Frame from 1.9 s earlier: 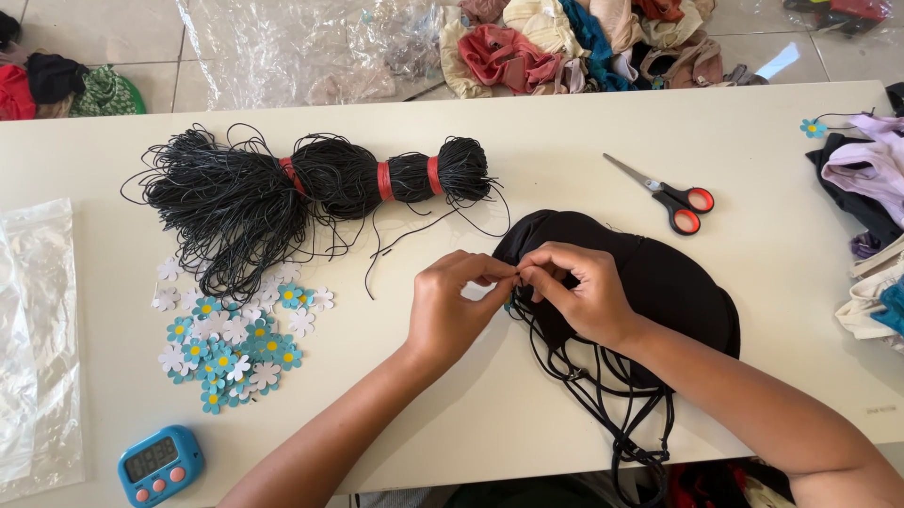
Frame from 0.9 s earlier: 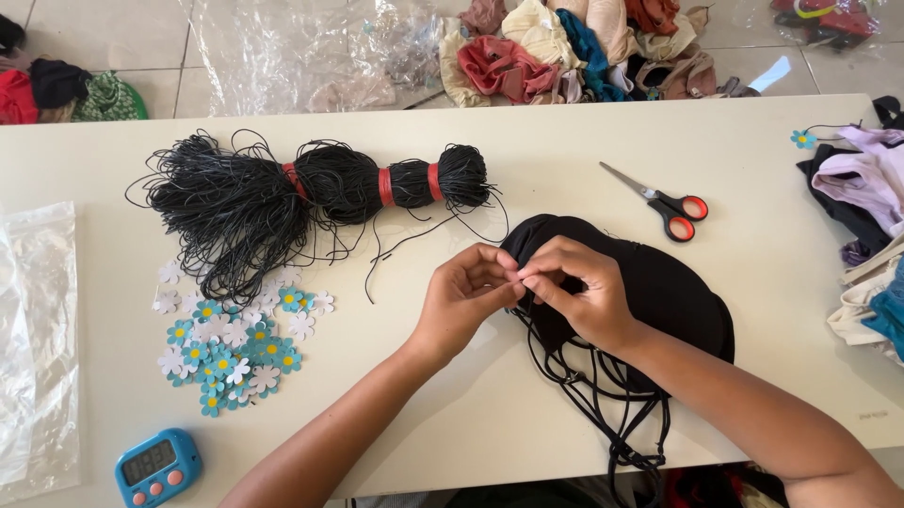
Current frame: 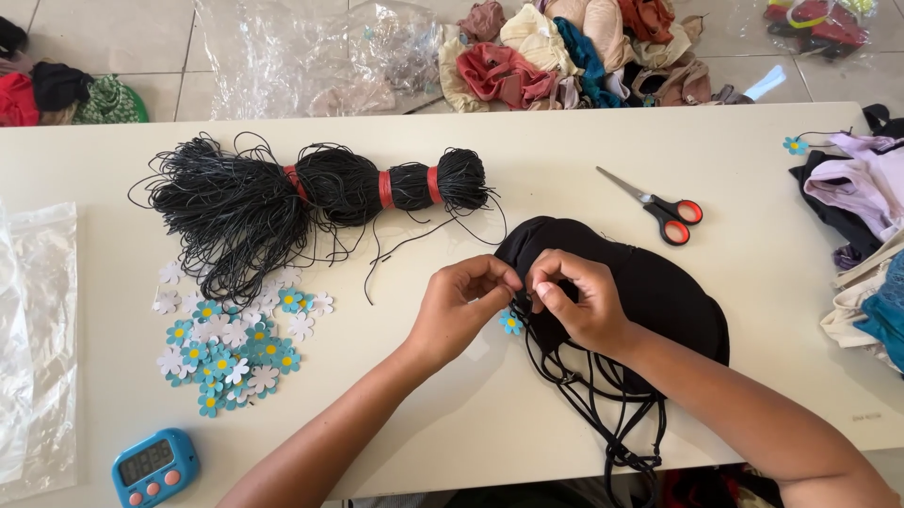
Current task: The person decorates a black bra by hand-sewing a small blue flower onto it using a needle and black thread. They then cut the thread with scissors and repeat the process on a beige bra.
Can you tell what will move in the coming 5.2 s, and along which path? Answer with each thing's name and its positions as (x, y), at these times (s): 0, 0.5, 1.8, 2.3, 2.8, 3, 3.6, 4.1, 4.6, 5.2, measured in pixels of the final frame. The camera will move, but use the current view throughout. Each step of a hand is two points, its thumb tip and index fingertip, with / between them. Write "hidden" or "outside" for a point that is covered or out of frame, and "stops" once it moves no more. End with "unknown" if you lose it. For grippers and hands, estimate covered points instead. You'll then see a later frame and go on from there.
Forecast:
small blue flower with black thread: (510, 322) (513, 318) hidden hidden hidden hidden hidden (493, 315) (504, 309) (506, 313)
left hand: (509, 290)/(518, 286) (510, 294)/(511, 290) (524, 294)/(520, 283) (511, 294)/(509, 290) (515, 303)/(510, 297) (516, 301)/(512, 297) (516, 300)/(511, 299) (502, 293)/(502, 302) (506, 289)/(506, 291) (505, 291)/(507, 293)
right hand: (534, 280)/(532, 297) (541, 271)/(535, 283) (532, 278)/(523, 286) (531, 278)/(524, 287) (518, 284)/(515, 284) (520, 280)/(518, 282) (517, 277)/(513, 282) (514, 276)/(517, 288) (515, 282)/(513, 286) (520, 278)/(522, 290)

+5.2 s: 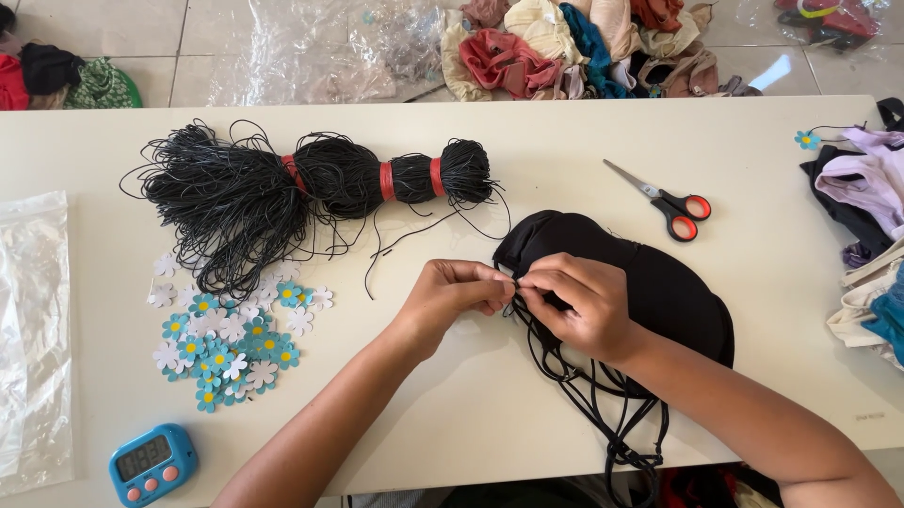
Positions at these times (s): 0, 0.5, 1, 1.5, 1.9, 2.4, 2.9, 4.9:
black padded bra: (630, 292) (629, 293) (630, 294) (624, 290) (630, 291) (630, 291) (630, 291) outside
small blue flower with black thread: (508, 310) (514, 329) (511, 320) (511, 314) (511, 309) (523, 330) (474, 317) hidden
left hand: (508, 288)/(509, 289) (521, 285)/(522, 286) (505, 275)/(515, 281) (503, 277)/(513, 285) (481, 259)/(497, 242) (513, 333)/(516, 266) (488, 345)/(504, 265) (473, 270)/(480, 266)
right hand: (523, 275)/(525, 287) (528, 276)/(528, 289) (527, 283)/(526, 296) (515, 294)/(516, 308) (547, 253)/(528, 265) (548, 250)/(529, 258) (547, 251)/(530, 259) outside

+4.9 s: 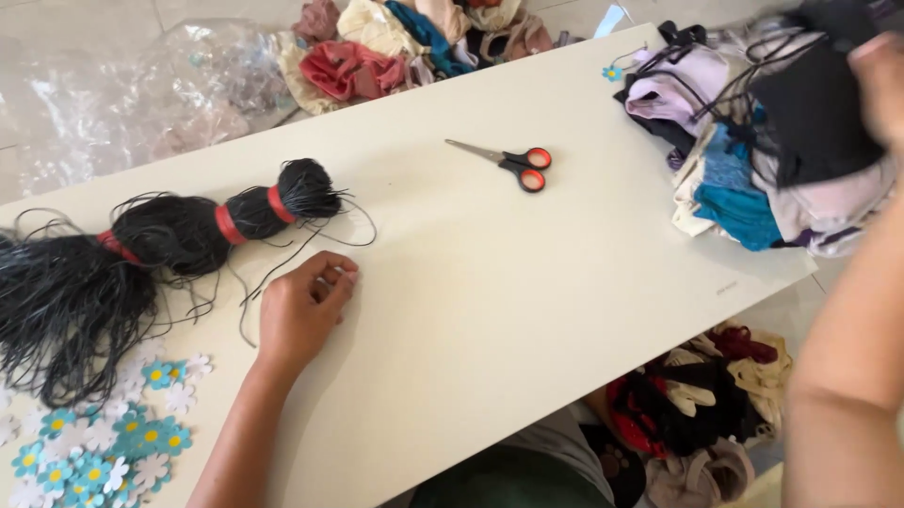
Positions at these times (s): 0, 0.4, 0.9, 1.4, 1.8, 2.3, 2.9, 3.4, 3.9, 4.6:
black padded bra: (819, 110) (807, 141) (807, 141) (807, 141) (807, 141) hidden hidden hidden hidden hidden
black lace bra: (678, 399) (678, 399) (702, 374) (842, 323) (484, 301) (327, 295) (341, 285) (372, 319) (323, 318) (344, 210)
left hand: (346, 281)/(352, 276) (346, 271)/(349, 265) (333, 266)/(336, 263) (335, 270)/(341, 264) (356, 304)/(333, 259) (300, 263)/(288, 253) (349, 305)/(330, 291) (365, 333)/(359, 302) (310, 317)/(303, 327) (212, 246)/(179, 252)
right hand: (842, 62)/(843, 78) outside (700, 387)/(720, 366) (900, 340)/(903, 305) (596, 256)/(558, 195) (419, 292)/(384, 226) (429, 267)/(451, 257) (445, 290)/(439, 277) (481, 255)/(501, 245) (540, 134)/(540, 124)

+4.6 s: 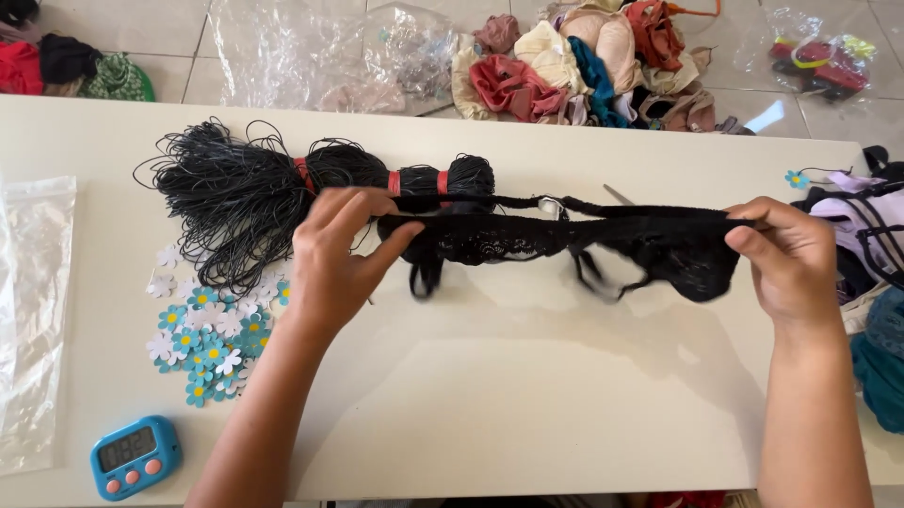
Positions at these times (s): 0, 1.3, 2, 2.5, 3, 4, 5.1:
black lace bra: (565, 243) (545, 336) (546, 333) (558, 356) (559, 358) (559, 352) (551, 353)
left hand: (418, 222)/(392, 218) (396, 224)/(390, 219) (401, 210)/(406, 205) (487, 310)/(483, 300) (489, 319)/(481, 321) (464, 248)/(440, 252) (380, 208)/(380, 222)
right hand: (732, 232)/(733, 221) (594, 330)/(595, 335) (600, 312)/(611, 331) (605, 347)/(618, 360) (606, 348)/(619, 361) (608, 343)/(619, 358) (603, 337)/(615, 353)

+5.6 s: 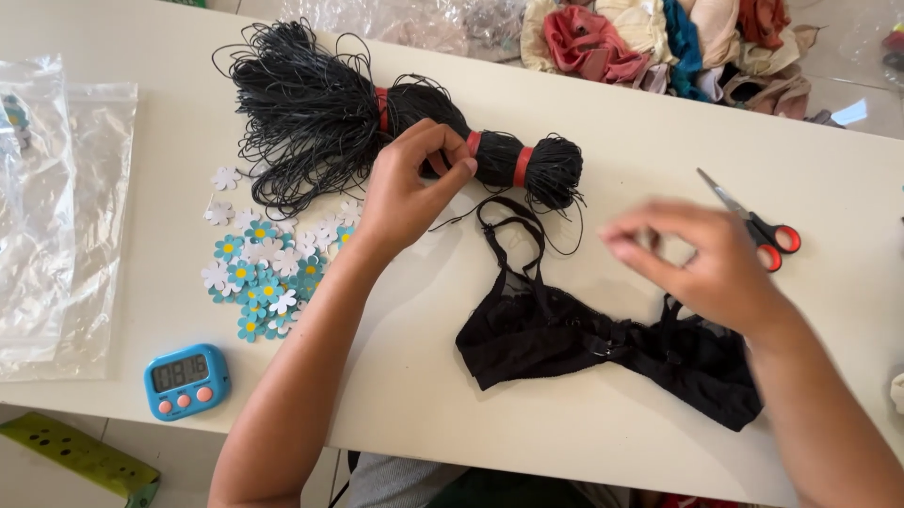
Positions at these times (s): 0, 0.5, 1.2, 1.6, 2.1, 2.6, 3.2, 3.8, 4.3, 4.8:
piece of black thread: hidden hidden hidden hidden hidden (578, 162) (616, 125) (666, 168) (843, 196) (766, 269)
piece of black thread: hidden hidden hidden hidden hidden hidden hidden hidden (657, 175) (641, 208)
left hand: (468, 165)/(462, 173) (462, 152)/(471, 155) (435, 157)/(471, 141) (438, 158)/(473, 146) (450, 159)/(466, 141) (449, 158)/(461, 141) (450, 161)/(479, 146) (482, 173)/(487, 137) (477, 163)/(482, 132) (546, 182)/(550, 145)
right hand: (615, 251)/(603, 245) (539, 180)/(543, 174) (558, 157)/(550, 166) (541, 182)/(545, 175) (549, 172)/(553, 176) (583, 148)/(578, 161) (657, 137)/(662, 68) (710, 128)/(689, 135) outside (850, 242)/(847, 236)

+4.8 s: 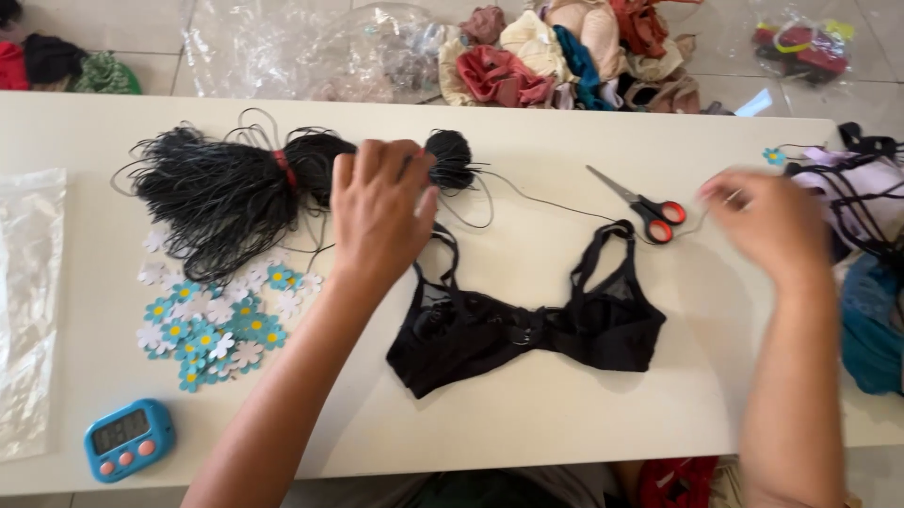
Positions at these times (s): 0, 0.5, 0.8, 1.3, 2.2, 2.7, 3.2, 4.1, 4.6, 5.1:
black and red scissors: (640, 205) (672, 197) (835, 139) (654, 182) (668, 175) (667, 160) (659, 161) (583, 216) (546, 209) (602, 190)
piece of black thread: (664, 237) (699, 224) (731, 213) (725, 170) (732, 157) (716, 177) stops
piece of black thread: (544, 202) (587, 211) (578, 167) (579, 162) (578, 167) (578, 165) (576, 170) (624, 155) (625, 142) (566, 127)
left hand: (436, 189)/(431, 157) (572, 213)/(569, 206) (555, 185)/(552, 190) (556, 179)/(555, 183) (555, 181)/(554, 184) (555, 183)/(554, 184) (555, 185)/(556, 187) (591, 167)/(590, 159) (604, 158)/(601, 153) (559, 140)/(557, 140)
right hand: (710, 198)/(707, 194) (676, 223)/(685, 205) (777, 180)/(789, 161) (644, 206)/(615, 239) (652, 208)/(658, 232) (676, 172)/(635, 206) (659, 178)/(636, 204) (568, 260)/(577, 221) (533, 248)/(546, 219) (604, 230)/(604, 198)

